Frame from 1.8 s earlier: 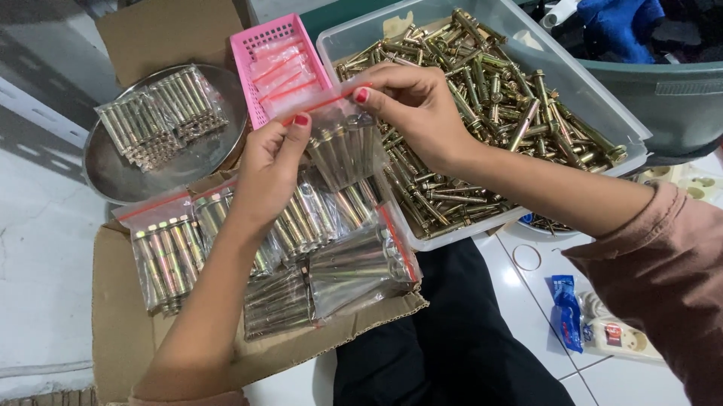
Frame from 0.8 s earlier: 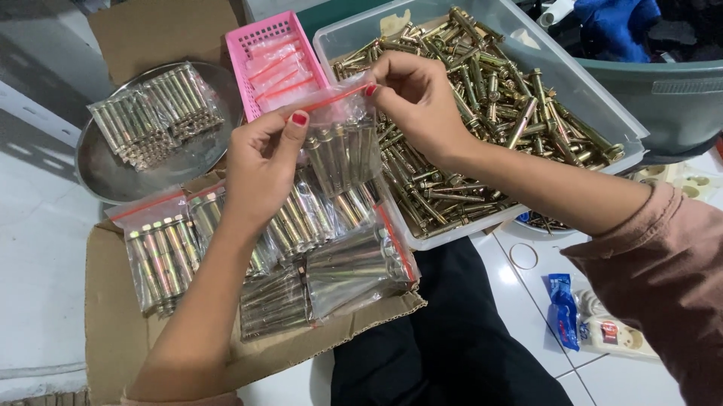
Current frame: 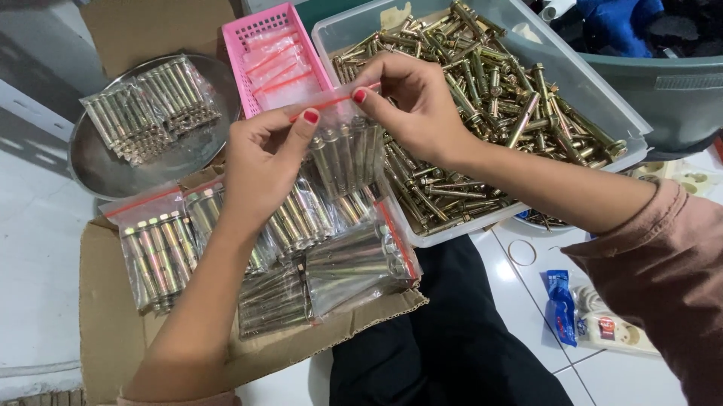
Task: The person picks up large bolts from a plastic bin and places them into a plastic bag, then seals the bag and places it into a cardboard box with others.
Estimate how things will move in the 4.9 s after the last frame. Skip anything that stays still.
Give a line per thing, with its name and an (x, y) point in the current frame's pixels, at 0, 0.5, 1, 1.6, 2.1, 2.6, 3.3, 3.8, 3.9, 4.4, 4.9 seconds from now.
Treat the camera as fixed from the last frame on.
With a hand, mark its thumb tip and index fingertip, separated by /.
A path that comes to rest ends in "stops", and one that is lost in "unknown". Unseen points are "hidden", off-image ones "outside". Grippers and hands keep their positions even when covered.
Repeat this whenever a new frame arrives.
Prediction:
clear zip bag of large bolts: (342, 145) (344, 148) (344, 151) (345, 161) (343, 165) (341, 171) (350, 150) (339, 123) (338, 138) (321, 139) (337, 150)
left hand: (315, 117)/(323, 117) (316, 126)/(316, 110) (315, 128)/(319, 111) (317, 131)/(318, 115) (317, 133)/(320, 116) (325, 138)/(328, 124) (363, 167)/(346, 106) (338, 165)/(338, 142) (337, 160)/(335, 146) (320, 124)/(309, 105) (341, 133)/(329, 119)
right hand: (355, 100)/(355, 98) (364, 95)/(367, 99) (356, 107)/(352, 108) (355, 113)/(358, 114) (345, 120)/(343, 119) (346, 131)/(345, 127) (363, 102)/(381, 116) (334, 188)/(296, 142) (333, 176)/(299, 127) (345, 133)/(319, 84) (351, 118)/(333, 95)

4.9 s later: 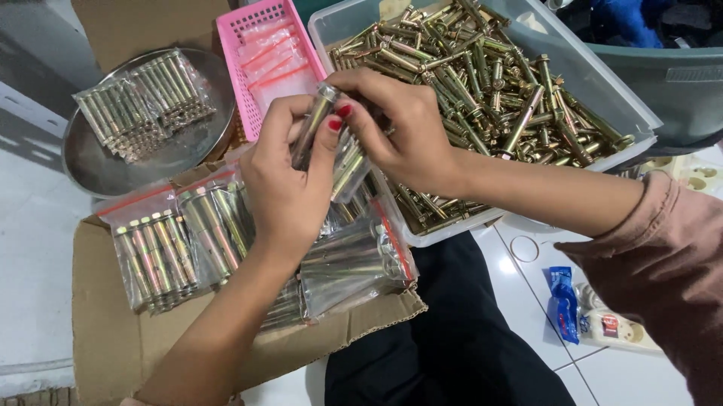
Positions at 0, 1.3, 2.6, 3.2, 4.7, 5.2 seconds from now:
clear zip bag of large bolts: (333, 141) (272, 271) (276, 271) (280, 272) (298, 273) (298, 273)
clear zip bag with red seal: (282, 83) (282, 83) (282, 83) (282, 83) (305, 78) (304, 77)
left hand: (337, 123)/(324, 108) (219, 319)/(224, 264) (276, 345)/(274, 341) (312, 361)/(294, 306) (279, 83)/(288, 72) (298, 93)/(292, 83)
right hand: (347, 107)/(328, 83) (292, 267)/(282, 253) (301, 277)/(307, 269) (306, 297)/(306, 282) (321, 64)/(322, 50) (333, 70)/(333, 59)

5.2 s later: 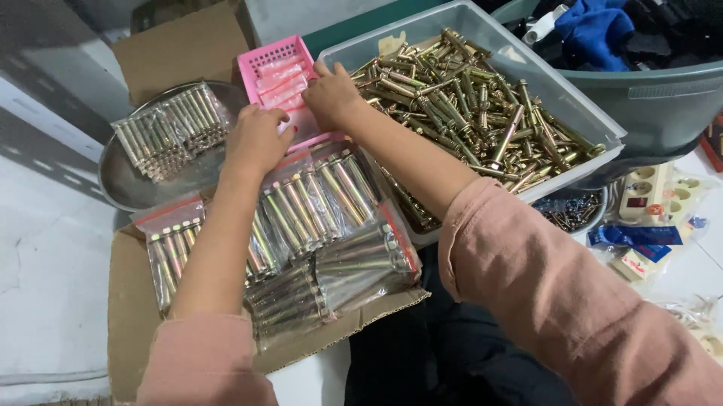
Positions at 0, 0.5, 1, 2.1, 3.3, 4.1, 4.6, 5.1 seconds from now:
clear zip bag with red seal: (295, 116) (296, 118) (366, 98) (493, 90) (407, 132) (415, 141) stops
long gold bolt: hidden hidden hidden hidden (433, 100) (428, 129) hidden hidden
left hand: (289, 131)/(284, 121) (291, 130)/(280, 113) (363, 78)/(366, 72) (451, 144)/(440, 98) (445, 145)/(421, 88) (434, 153)/(428, 109) (430, 152)/(426, 115) (433, 147)/(421, 115)
right hand: (322, 109)/(322, 99) (316, 102)/(315, 105) (392, 50)/(389, 44) (547, 88)/(545, 84) (448, 106)/(445, 98) (426, 119)/(424, 103) (452, 144)/(444, 128) (452, 145)/(451, 126)

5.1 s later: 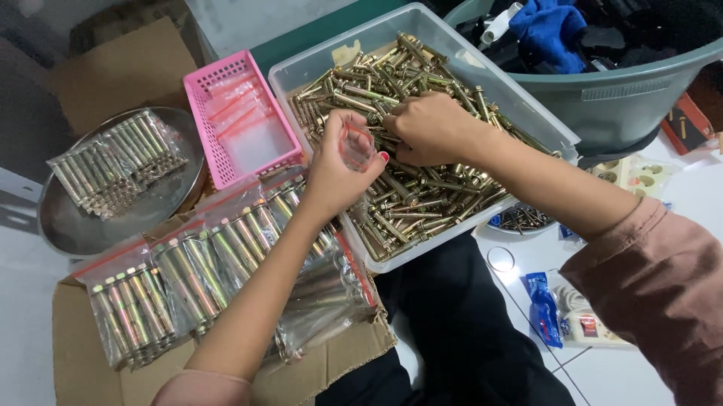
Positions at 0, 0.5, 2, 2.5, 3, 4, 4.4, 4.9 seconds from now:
clear zip bag with red seal: (357, 151) (358, 160) (376, 171) (371, 173) (369, 170) (359, 165) (369, 169) (366, 170)
long gold bolt: hidden (384, 133) (392, 106) (378, 156) hidden hidden hidden hidden
long gold bolt: hidden hidden hidden hidden hidden (423, 81) (383, 123) hidden
left hand: (379, 158)/(363, 125) (382, 162)/(366, 127) (404, 176)/(377, 144) (399, 177)/(381, 146) (390, 173)/(373, 141) (385, 168)/(363, 137) (392, 177)/(375, 143) (389, 173)/(374, 141)
right hand: (404, 151)/(402, 131) (411, 141)/(406, 132) (405, 90)/(396, 90) (387, 146)/(372, 142) (425, 104)/(397, 93) (424, 50)/(420, 62) (403, 115)/(380, 124) (388, 125)/(368, 115)

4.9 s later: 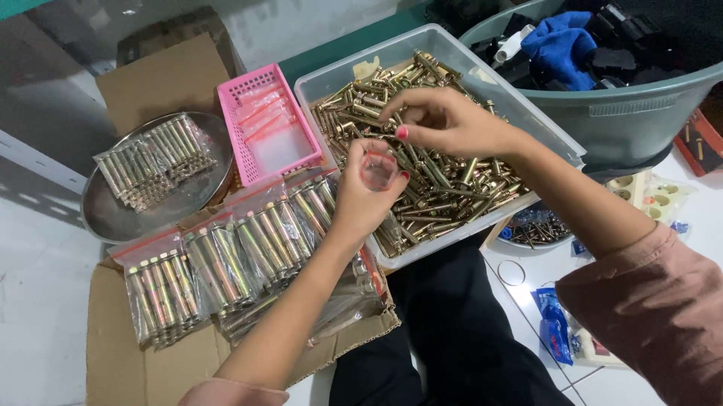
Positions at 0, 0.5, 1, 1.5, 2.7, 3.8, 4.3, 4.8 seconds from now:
long gold bolt: hidden hidden hidden hidden (435, 124) (388, 150) hidden hidden
right hand: (401, 134)/(383, 124) (406, 158)/(392, 144) (421, 156)/(402, 144) (427, 143)/(415, 130) (433, 134)/(434, 128) (396, 138)/(385, 127) (419, 135)/(442, 135) (439, 141)/(439, 144)

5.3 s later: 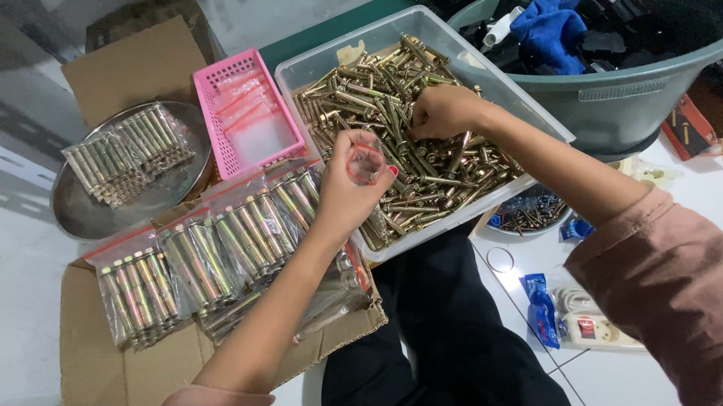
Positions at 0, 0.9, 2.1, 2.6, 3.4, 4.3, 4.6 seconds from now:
clear zip bag with red seal: (365, 168) (367, 167) (370, 170) (369, 170) (337, 173) (336, 117) (330, 136)
long gold bolt: (415, 126) (369, 150) hidden hidden hidden hidden hidden
long gold bolt: hidden hidden (416, 78) (384, 132) hidden hidden hidden
left hand: (388, 174)/(376, 139) (389, 176)/(373, 139) (392, 178)/(379, 143) (393, 181)/(376, 144) (358, 152)/(322, 142) (344, 127)/(339, 118) (357, 145)/(332, 105)
right hand: (415, 134)/(424, 135) (380, 135)/(368, 126) (425, 78)/(416, 77) (411, 128)/(369, 136) (376, 211)/(334, 119) (369, 147)/(350, 97) (375, 126)/(366, 109)

